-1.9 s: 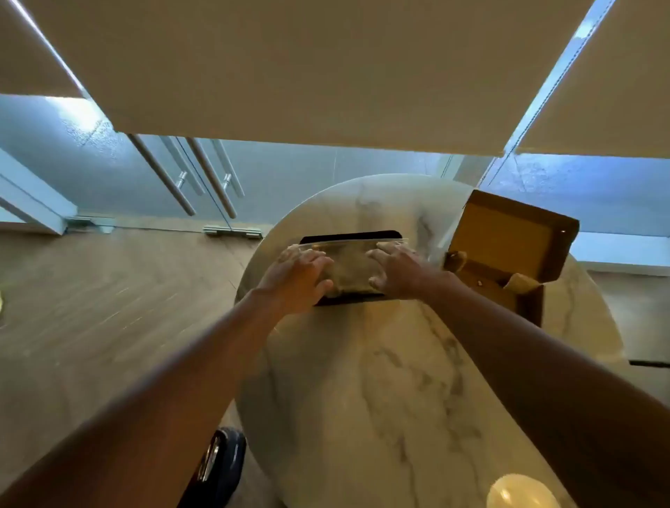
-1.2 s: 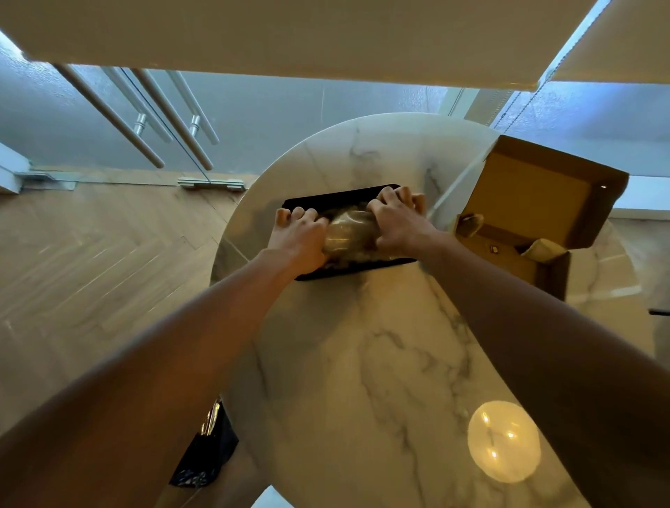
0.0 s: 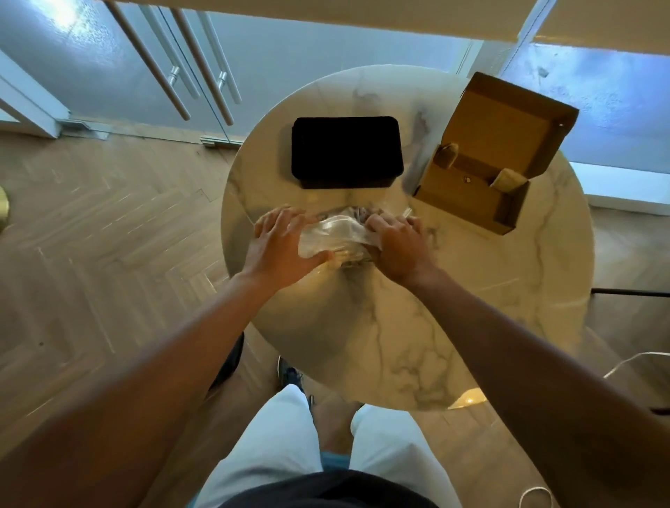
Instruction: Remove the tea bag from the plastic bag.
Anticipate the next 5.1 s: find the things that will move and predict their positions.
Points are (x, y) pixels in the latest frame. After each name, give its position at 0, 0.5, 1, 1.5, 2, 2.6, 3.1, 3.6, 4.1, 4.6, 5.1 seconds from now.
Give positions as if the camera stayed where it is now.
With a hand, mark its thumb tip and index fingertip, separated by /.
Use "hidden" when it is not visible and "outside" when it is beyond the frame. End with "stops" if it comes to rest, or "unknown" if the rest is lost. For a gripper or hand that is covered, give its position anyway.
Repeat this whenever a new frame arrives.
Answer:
clear plastic zip bag: (340, 239) (327, 250) (338, 262) (310, 326) (316, 302) (331, 299) (345, 297) (352, 294) (344, 301) (336, 285) (333, 274)
left hand: (331, 257)/(310, 222) (292, 234)/(276, 214) (269, 240)/(268, 235) (286, 316)/(284, 311) (254, 299)/(253, 287) (297, 319)/(292, 304) (306, 326)/(309, 316) (354, 305)/(358, 297) (351, 300)/(355, 292) (310, 252)/(290, 243) (296, 221)/(297, 221)
right hand: (365, 243)/(367, 230) (324, 223)/(326, 213) (293, 232)/(292, 214) (302, 313)/(304, 294) (368, 299)/(372, 288) (374, 284)/(379, 278) (400, 288)/(407, 285) (396, 289)/(403, 282) (364, 304)/(367, 292) (362, 338)/(367, 317) (358, 316)/(360, 291)

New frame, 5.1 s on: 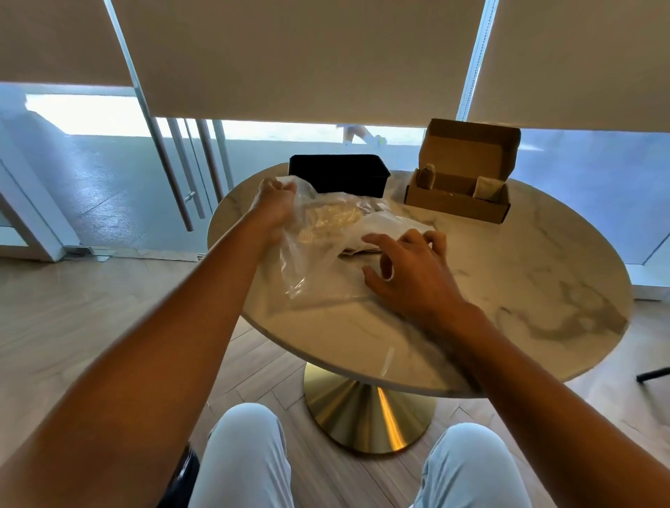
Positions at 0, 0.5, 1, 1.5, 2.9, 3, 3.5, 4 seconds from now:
clear plastic zip bag: (333, 233) (333, 214) (332, 203) (323, 221) (332, 181) (333, 188) (311, 213) (305, 203)
left hand: (293, 182)/(293, 190) (302, 152)/(310, 160) (307, 124)/(323, 143) (297, 158)/(304, 172) (336, 172)/(347, 175) (340, 186)/(344, 191) (307, 213)/(313, 189) (356, 232)/(362, 222)
right hand: (366, 265)/(365, 232) (354, 275)/(366, 218) (342, 275)/(354, 239) (392, 236)/(410, 216) (402, 227)/(401, 220) (402, 232)/(399, 226) (387, 236)/(387, 230) (405, 237)/(404, 229)

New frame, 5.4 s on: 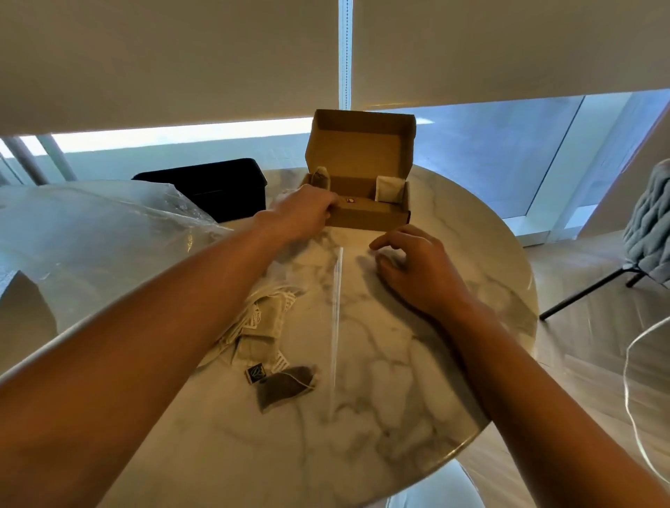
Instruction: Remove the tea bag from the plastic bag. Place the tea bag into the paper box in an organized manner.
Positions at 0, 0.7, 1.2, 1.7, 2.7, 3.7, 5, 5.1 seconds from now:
brown cardboard box: (359, 176) (390, 218) stops
dark tea bag with black tag: (286, 385) (286, 385) (286, 385) (286, 385) (300, 253) (299, 251) (337, 217) (343, 205)
left hand: (329, 210)/(339, 205) (359, 259)/(374, 251) (294, 290)/(303, 275) (288, 360)/(285, 336) (291, 246)/(287, 237) (278, 265)/(271, 241) (318, 230)/(322, 219) (323, 241)/(323, 230)
right hand: (379, 256)/(371, 246) (420, 268)/(408, 260) (332, 261)/(326, 246) (300, 254)/(293, 244) (313, 237)/(309, 234) (316, 246)/(321, 226) (341, 218)/(347, 197) (345, 208)/(353, 189)

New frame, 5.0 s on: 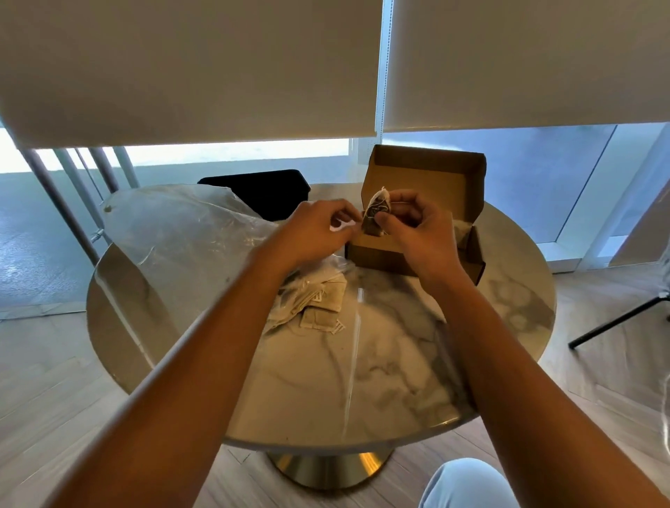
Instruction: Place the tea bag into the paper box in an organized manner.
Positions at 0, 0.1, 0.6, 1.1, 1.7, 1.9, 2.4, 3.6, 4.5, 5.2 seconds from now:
dark tea bag with black tag: (376, 212) (381, 203) (369, 220) (370, 226) stops
pale tea bags with striped tag: hidden hidden hidden hidden (330, 297) (325, 295) (325, 284) (331, 246) (331, 240) (334, 232)
left hand: (358, 224)/(361, 216) (361, 235)/(361, 226) (367, 240)/(363, 236) (366, 241)/(363, 234) (324, 295)/(316, 276) (320, 283)/(317, 271) (321, 284)/(316, 256) (320, 246)/(317, 242) (295, 231)/(283, 220) (311, 246)/(301, 230)
right hand: (378, 215)/(385, 197) (383, 207)/(390, 191) (372, 223)/(374, 214) (375, 213)/(371, 205) (344, 270)/(342, 265) (330, 288)/(336, 274) (343, 273)/(338, 262) (340, 252)/(341, 234) (354, 239)/(355, 220) (356, 232)/(357, 209)

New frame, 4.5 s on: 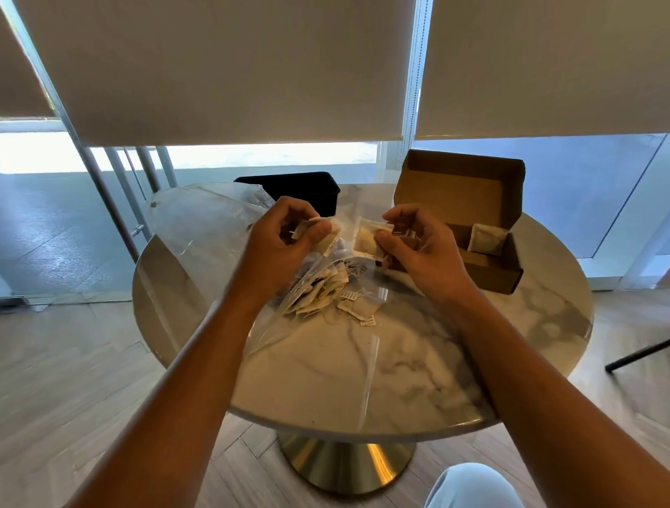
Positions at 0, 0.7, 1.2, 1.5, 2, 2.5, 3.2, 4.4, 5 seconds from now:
pale tea bags with striped tag: (361, 237) (364, 229) (358, 232) (375, 216) (384, 212) (370, 230) (363, 242) (397, 206) (378, 232)
left hand: (327, 226)/(316, 216) (341, 241)/(332, 226) (341, 238)/(331, 226) (355, 249)/(356, 233) (349, 239)/(357, 227) (345, 242)/(339, 226) (346, 237)/(332, 229) (365, 280)/(362, 272) (349, 238)/(350, 222)
right hand: (383, 237)/(385, 219) (386, 230)/(387, 208) (373, 239)/(367, 232) (387, 224)/(384, 210) (395, 219)/(393, 205) (378, 236)/(380, 229) (352, 263)/(356, 240) (385, 221)/(391, 201) (368, 246)/(372, 230)

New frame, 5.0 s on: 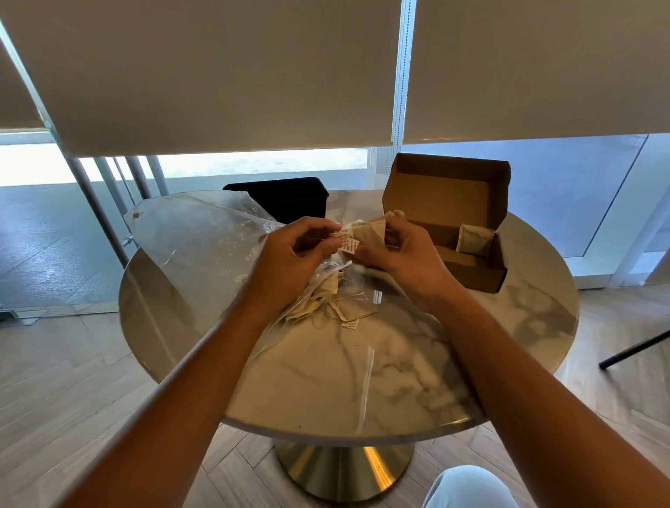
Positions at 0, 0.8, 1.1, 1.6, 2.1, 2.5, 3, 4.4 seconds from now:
pale tea bags with striped tag: (364, 235) (353, 233) (349, 233) (404, 216) (483, 232) (472, 239) stops
left hand: (335, 241)/(336, 225) (340, 244)/(337, 237) (340, 243)/(331, 231) (387, 213)/(380, 197) (443, 258)/(445, 244) (437, 266)/(443, 255) (437, 266)/(445, 256) (336, 271)/(341, 258)
right hand: (355, 249)/(359, 233) (364, 241)/(369, 233) (366, 240)/(363, 235) (394, 229)/(397, 205) (480, 224)/(489, 226) (467, 239)/(480, 237) (474, 234)/(474, 225) (348, 256)/(340, 244)

